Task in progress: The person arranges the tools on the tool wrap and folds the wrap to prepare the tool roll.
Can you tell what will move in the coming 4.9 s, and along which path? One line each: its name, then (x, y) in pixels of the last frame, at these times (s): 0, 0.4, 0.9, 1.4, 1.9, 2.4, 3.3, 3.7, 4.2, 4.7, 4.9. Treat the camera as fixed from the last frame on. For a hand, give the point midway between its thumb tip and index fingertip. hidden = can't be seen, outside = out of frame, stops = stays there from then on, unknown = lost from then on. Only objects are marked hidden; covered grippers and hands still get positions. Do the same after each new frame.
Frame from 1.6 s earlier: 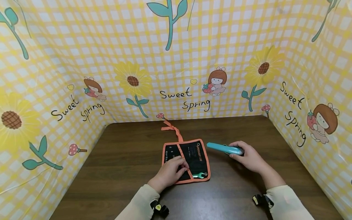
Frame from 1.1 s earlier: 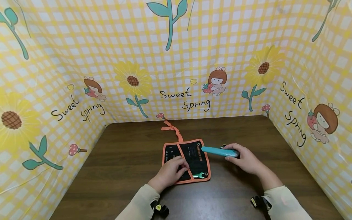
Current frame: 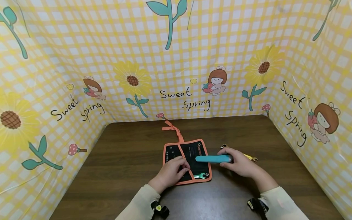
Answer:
teal utility knife: (214, 159) (212, 163) (209, 165) (207, 165) (204, 165) (201, 166) (201, 166) (201, 166) stops
right hand: (212, 159) (210, 162) (207, 165) (205, 164) (202, 165) (199, 165) (205, 165) (207, 164) (204, 164) (201, 164) (201, 164)

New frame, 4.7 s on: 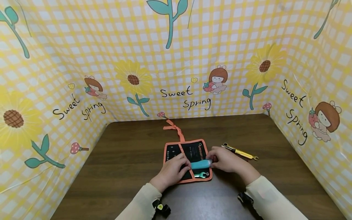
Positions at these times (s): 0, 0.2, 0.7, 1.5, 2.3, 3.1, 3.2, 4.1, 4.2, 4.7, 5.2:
right hand: (202, 163) (201, 163) (202, 163) (199, 163) (195, 165) (193, 165) (193, 165) (201, 160) (205, 158) (223, 149) (235, 148)

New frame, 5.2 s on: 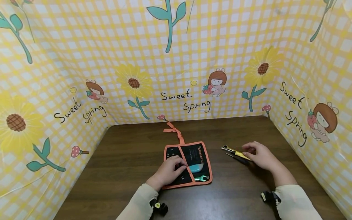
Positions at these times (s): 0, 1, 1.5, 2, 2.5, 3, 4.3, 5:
gold combination wrench: (240, 153) (240, 153) (241, 154) (241, 153) (241, 154) (243, 150) (244, 150) (246, 148)
right hand: (235, 150) (244, 152) (244, 155) (245, 158) (247, 157) (245, 154) (244, 152) (246, 151)

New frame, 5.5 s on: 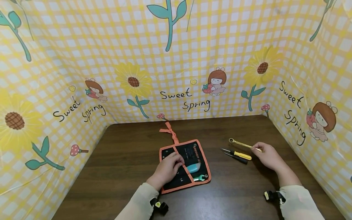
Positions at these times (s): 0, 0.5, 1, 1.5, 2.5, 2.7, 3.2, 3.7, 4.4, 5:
gold combination wrench: (245, 145) (242, 146) (238, 147) (231, 147) (219, 149) (216, 149) (210, 150) (206, 153) (205, 154) (202, 155)
right hand: (244, 148) (241, 148) (236, 149) (231, 148) (218, 149) (215, 149) (210, 149) (206, 152) (204, 153) (202, 154)

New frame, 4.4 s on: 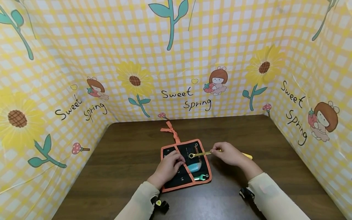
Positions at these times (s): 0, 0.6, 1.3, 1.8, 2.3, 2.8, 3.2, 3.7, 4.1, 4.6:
gold combination wrench: (206, 153) (203, 155) (201, 157) (199, 159) (197, 162) stops
right hand: (205, 152) (203, 153) (200, 155) (199, 157) (197, 159) (195, 161) (202, 161) (203, 161) (204, 161) (201, 160)

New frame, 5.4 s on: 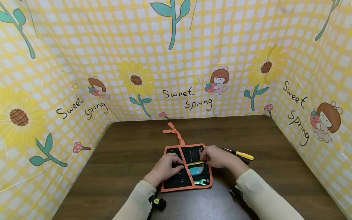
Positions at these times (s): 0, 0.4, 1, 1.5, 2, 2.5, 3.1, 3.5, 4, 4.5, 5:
right hand: (198, 161) (196, 161) (193, 162) (193, 162) (193, 162) (192, 162) (194, 160) (201, 157) (208, 154) (215, 152) (224, 150)

